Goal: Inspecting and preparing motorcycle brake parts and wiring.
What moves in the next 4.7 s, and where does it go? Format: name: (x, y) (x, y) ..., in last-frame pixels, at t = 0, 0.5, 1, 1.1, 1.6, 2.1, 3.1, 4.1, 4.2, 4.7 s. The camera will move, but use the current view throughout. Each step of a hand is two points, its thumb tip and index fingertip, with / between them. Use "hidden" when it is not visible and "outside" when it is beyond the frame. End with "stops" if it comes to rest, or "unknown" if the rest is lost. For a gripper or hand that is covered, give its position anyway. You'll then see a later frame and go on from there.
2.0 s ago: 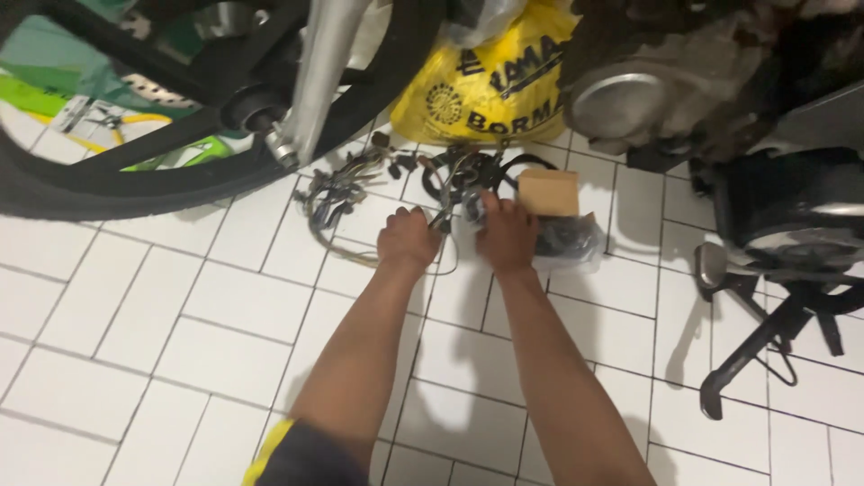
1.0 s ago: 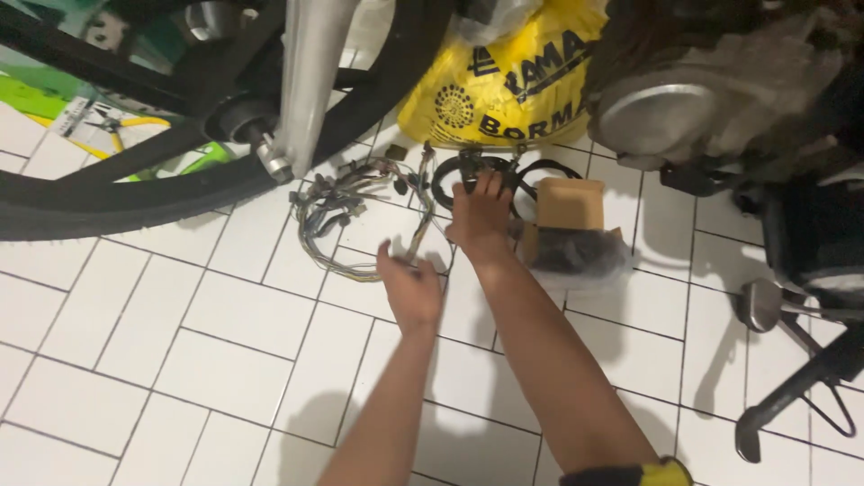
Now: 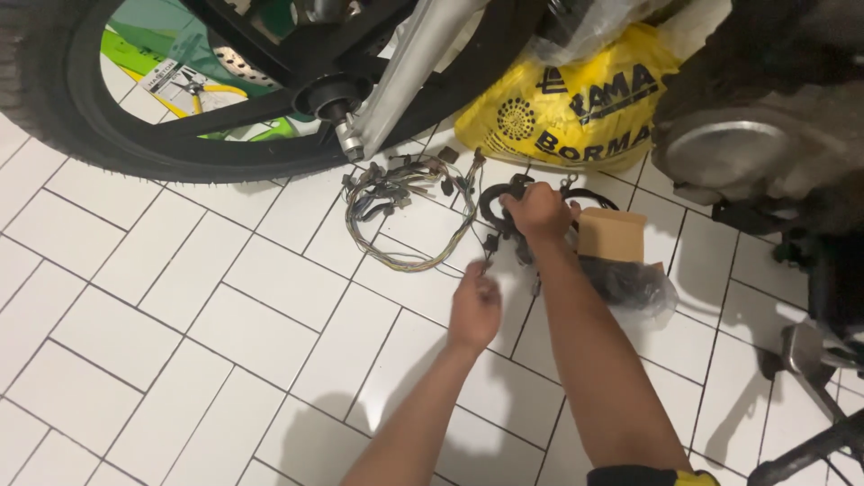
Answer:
black brake caliper with bracket: (527, 200) (526, 176) (524, 202) (571, 234) hidden hidden (478, 355) (577, 403) (523, 373) (379, 399)
left hand: (492, 288)/(487, 258) (508, 263)/(495, 222) (461, 159)/(521, 163) (474, 168)/(551, 167) unknown
right hand: (502, 201)/(523, 204) (525, 201)/(538, 173) (514, 245)/(536, 219) (544, 265)/(616, 236) outside/(859, 380) outside/(789, 398) (583, 400)/(528, 336) (534, 410)/(599, 305) (489, 408)/(581, 309) (343, 461)/(503, 343)

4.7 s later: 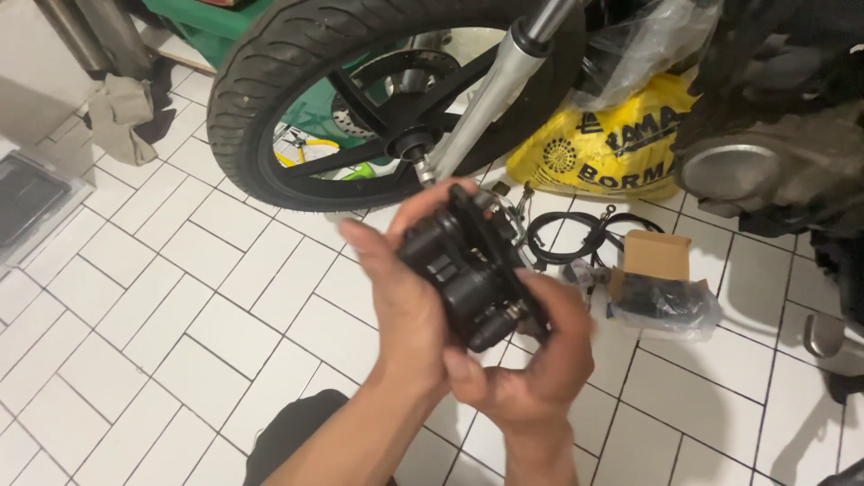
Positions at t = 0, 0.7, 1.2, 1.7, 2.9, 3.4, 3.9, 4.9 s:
black brake caliper with bracket: (470, 274) (466, 280) (471, 279) (492, 297) (537, 275) (541, 273) (551, 271) (569, 280)
left hand: (347, 229)/(457, 189) (360, 213)/(437, 222) (374, 197)/(438, 219) (417, 195)/(458, 215) (533, 314)/(536, 207) (533, 297)/(509, 191) (513, 230)/(520, 214) (494, 237)/(486, 236)
right hand: (445, 342)/(533, 283) (511, 371)/(542, 304) (526, 356)/(514, 320) (553, 320)/(548, 269) (643, 300)/(586, 259) (643, 288)/(573, 247) (641, 297)/(582, 247) (638, 310)/(547, 260)

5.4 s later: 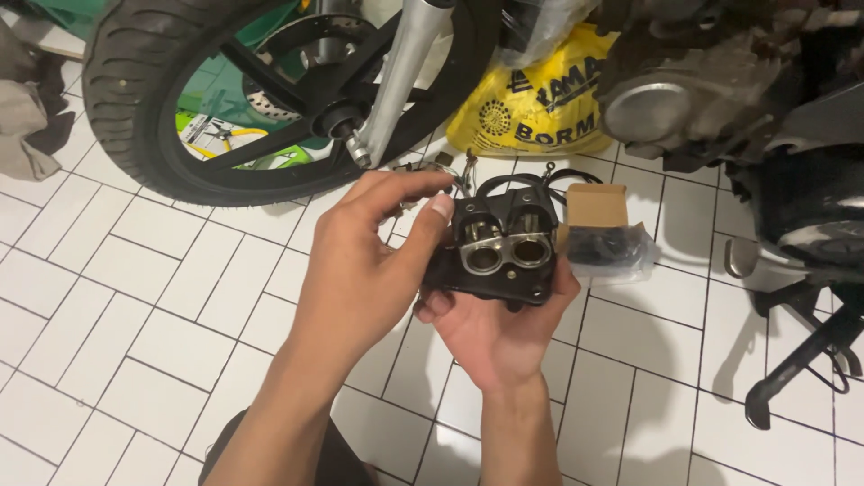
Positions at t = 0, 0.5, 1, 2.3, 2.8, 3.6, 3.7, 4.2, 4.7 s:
black brake caliper with bracket: (493, 247) (476, 260) (486, 269) (505, 313) (476, 264) (475, 258) (476, 256) (388, 267) (403, 258)
left hand: (445, 203)/(449, 181) (479, 240)/(476, 207) (498, 287)/(490, 204) (528, 297)/(537, 244) (432, 189)/(482, 191) (435, 191)/(455, 189) (435, 192)/(458, 187) (339, 195)/(397, 215) (353, 211)/(409, 225)
right hand: (577, 252)/(470, 223) (551, 259)/(456, 226) (558, 262)/(475, 227) (572, 278)/(509, 247) (547, 280)/(465, 257) (533, 277)/(500, 279) (534, 282)/(505, 290) (450, 356)/(486, 243) (421, 309)/(488, 230)

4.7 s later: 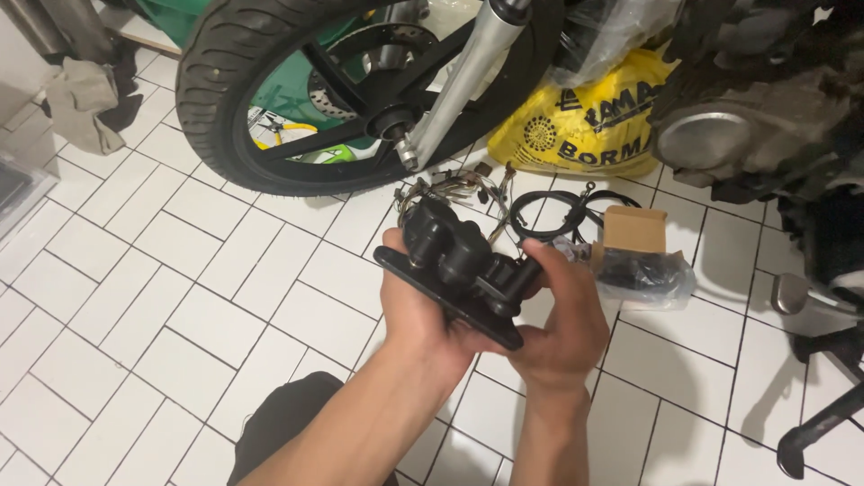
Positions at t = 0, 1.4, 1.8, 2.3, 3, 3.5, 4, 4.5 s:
black brake caliper with bracket: (455, 267) (626, 295) (638, 294) (643, 282) (637, 262) (618, 257) (547, 208) (550, 229)
left hand: (410, 218)/(463, 236) (584, 343)/(598, 234) (640, 360)/(612, 237) (629, 355)/(578, 217) (571, 289)/(549, 216) (560, 282)/(537, 218) (525, 253)/(470, 164) (507, 234)/(507, 190)
right hand: (469, 318)/(540, 247) (796, 320)/(709, 268) (785, 319)/(717, 276) (848, 328)/(738, 259) (787, 284)/(673, 212) (750, 281)/(656, 219) (592, 243)/(579, 208) (520, 270)/(532, 240)

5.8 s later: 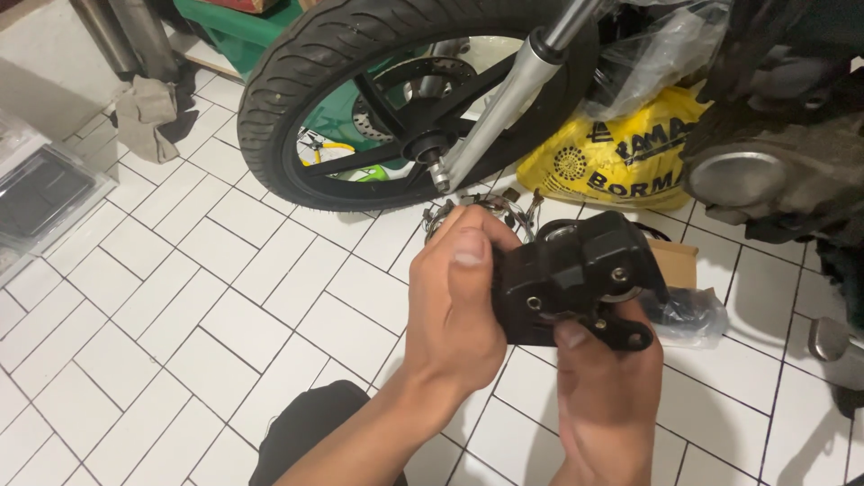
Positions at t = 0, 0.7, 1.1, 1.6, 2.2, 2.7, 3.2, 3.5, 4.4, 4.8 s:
black brake caliper with bracket: (574, 281) (565, 271) (567, 270) (583, 258) (558, 233) (556, 231) (540, 233) (555, 236) (552, 232) (550, 231)
left hand: (464, 225)/(505, 260) (449, 205)/(511, 247) (444, 195)/(516, 246) (537, 227)/(570, 265) (491, 195)/(561, 236) (484, 202)/(545, 227) (484, 206)/(576, 238) (501, 209)/(586, 251) (481, 212)/(538, 226) (520, 234)/(506, 202)
right hand: (564, 323)/(581, 267) (566, 315)/(577, 267) (568, 320)/(583, 280) (620, 287)/(612, 273) (612, 290)/(599, 266) (611, 290)/(598, 257) (625, 281)/(602, 243) (649, 281)/(621, 256) (593, 271)/(607, 255) (607, 274)/(616, 264)

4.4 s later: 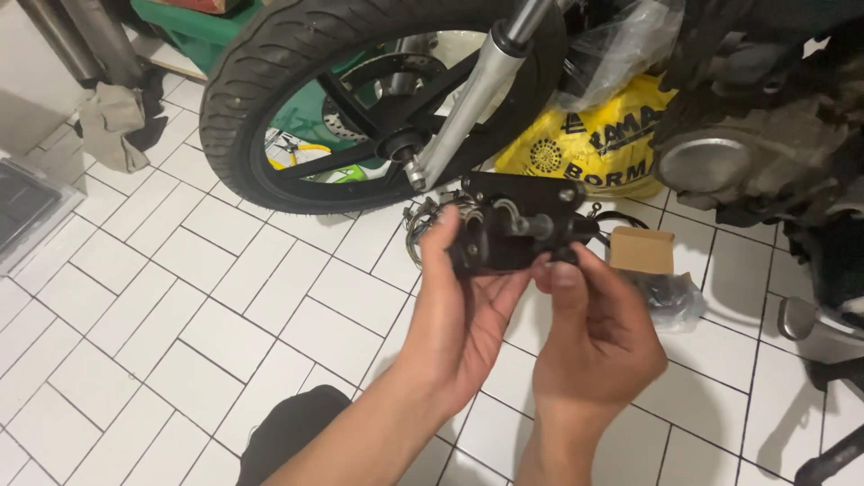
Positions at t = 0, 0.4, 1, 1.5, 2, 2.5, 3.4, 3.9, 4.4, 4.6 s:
black brake caliper with bracket: (520, 227) (519, 226) (527, 249) (543, 266) (625, 310) (586, 304) (503, 273) stops
left hand: (448, 209)/(507, 221) (487, 230)/(474, 199) (547, 272)/(497, 200) (589, 321)/(525, 199) (598, 348)/(648, 257) (563, 341)/(611, 260) (428, 205)/(504, 236) (430, 209)/(509, 244) stops
right hand: (561, 265)/(576, 248) (576, 268)/(586, 256) (544, 267)/(542, 256) (637, 300)/(610, 247) (660, 355)/(626, 261) (683, 352)/(621, 260) (584, 340)/(553, 262) (582, 352)/(555, 260) stops

